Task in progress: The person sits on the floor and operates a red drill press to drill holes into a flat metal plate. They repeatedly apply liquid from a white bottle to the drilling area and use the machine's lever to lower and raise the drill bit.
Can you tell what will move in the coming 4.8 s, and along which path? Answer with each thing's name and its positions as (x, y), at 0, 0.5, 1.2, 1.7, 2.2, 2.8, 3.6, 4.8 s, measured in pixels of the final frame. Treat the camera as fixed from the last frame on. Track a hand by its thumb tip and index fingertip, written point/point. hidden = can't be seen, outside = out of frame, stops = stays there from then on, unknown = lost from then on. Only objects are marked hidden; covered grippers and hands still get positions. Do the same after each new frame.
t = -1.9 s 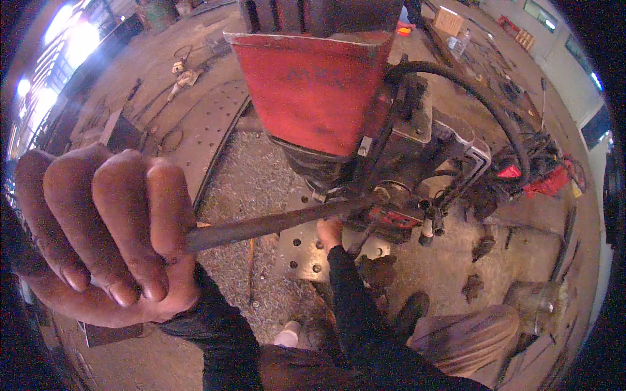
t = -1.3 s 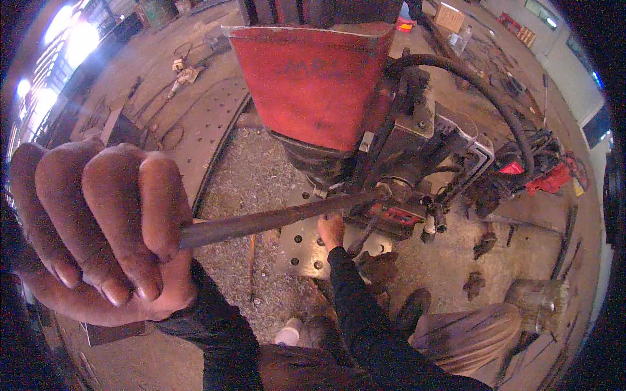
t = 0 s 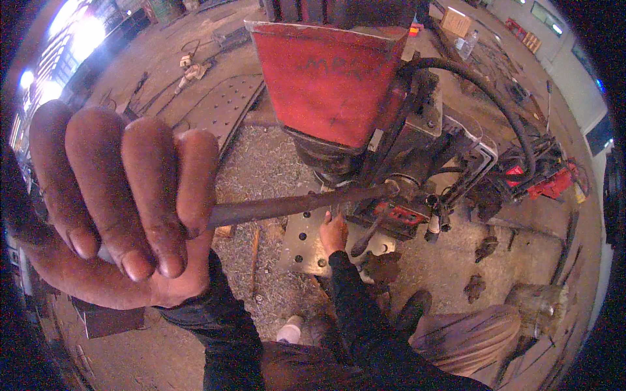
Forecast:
drill press feed lever: (387, 188) (376, 190) (372, 205) (370, 209) (373, 218) (361, 217) (372, 215) (373, 226)
left hand: (35, 235)/(70, 248) (40, 245)/(74, 242) (34, 261)/(61, 242) (48, 240)/(70, 240) unknown
right hand: (328, 213)/(337, 215) (324, 211)/(335, 216) (326, 214)/(332, 218) (328, 214)/(333, 219) (324, 218)/(331, 221) (327, 211)/(336, 216) (329, 211)/(334, 221) (304, 267)/(316, 264)

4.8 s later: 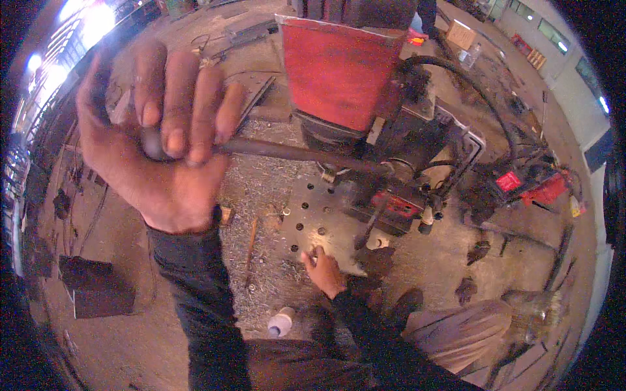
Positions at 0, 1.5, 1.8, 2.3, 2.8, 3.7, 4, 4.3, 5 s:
drill press feed lever: (385, 170) (396, 155) (380, 152) (402, 183) (403, 175) (412, 192) (408, 194) (403, 148) (395, 151)
white plastic bottle: (281, 323) (281, 323) (281, 323) (281, 323) (281, 323) (281, 323) (281, 323) (281, 323) (322, 273)
left hand: (99, 68)/(138, 103) (347, 242)/(364, 250) (346, 237)/(342, 243) (542, 66)/(503, 66) outside/(440, 71) outside/(375, 36) (365, 23)/(319, 29) (234, 346)/(217, 341) (316, 268)/(296, 259)
right hand: (305, 255)/(316, 253) (353, 263)/(356, 260) (361, 268)/(363, 265) (389, 278)/(393, 273) (397, 280)/(403, 282) (408, 292)/(415, 292) (412, 289)/(418, 293) (415, 286)/(422, 290) (410, 295)/(415, 294)

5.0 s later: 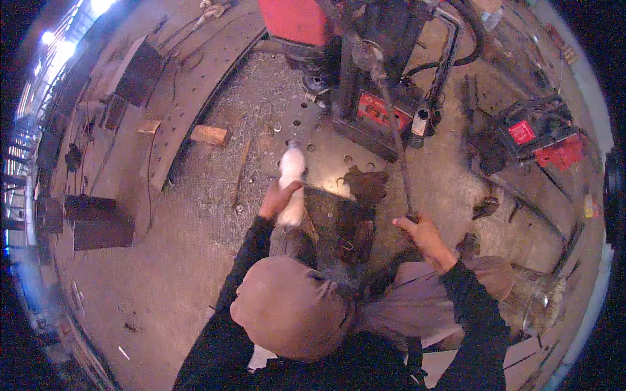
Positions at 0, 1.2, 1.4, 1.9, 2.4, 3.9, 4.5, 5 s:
drill press feed lever: (372, 59) (369, 51) (369, 53) (384, 50) (379, 51) (377, 54) (383, 46) (393, 42)
white plastic bottle: (291, 184) (314, 155) (315, 152) (323, 149) (321, 150) (320, 150) (326, 144) (329, 143)
left hand: (291, 185)/(273, 178) (325, 157)/(299, 158) (324, 158)/(300, 158) (330, 157)/(302, 154) (329, 158)/(305, 157) (329, 158)/(302, 156) (332, 157)/(309, 155) (333, 156)/(309, 155)
right hand: (391, 221)/(398, 221) (394, 218)/(401, 216) (396, 217)/(402, 219) (409, 212)/(413, 216) (407, 214)/(414, 220) (404, 217)/(409, 220) (417, 209)/(415, 211) (421, 208)/(420, 210)

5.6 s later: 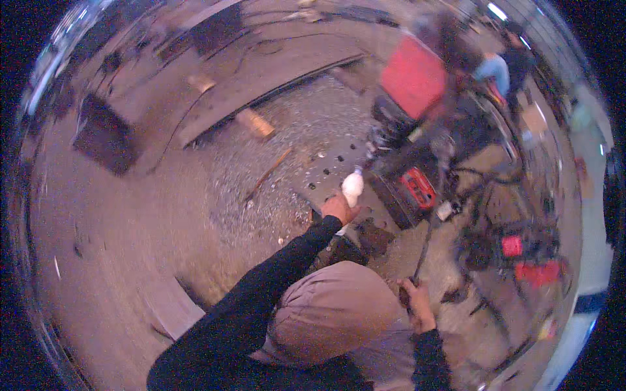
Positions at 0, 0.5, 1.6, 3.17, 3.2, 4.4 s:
drill press feed lever: (445, 149) (418, 134) (414, 135) (435, 131) stops
white plastic bottle: (350, 195) (344, 211) (330, 197) (340, 187) stops
left hand: (348, 205)/(326, 193) (350, 214)/(347, 214) (345, 199)/(331, 194) (343, 199)/(331, 184) stops
right hand: (395, 279)/(395, 279) (390, 272)/(391, 274) (369, 248)/(374, 250) (398, 276)/(401, 283) (398, 276)/(402, 283) (402, 273)/(406, 280)

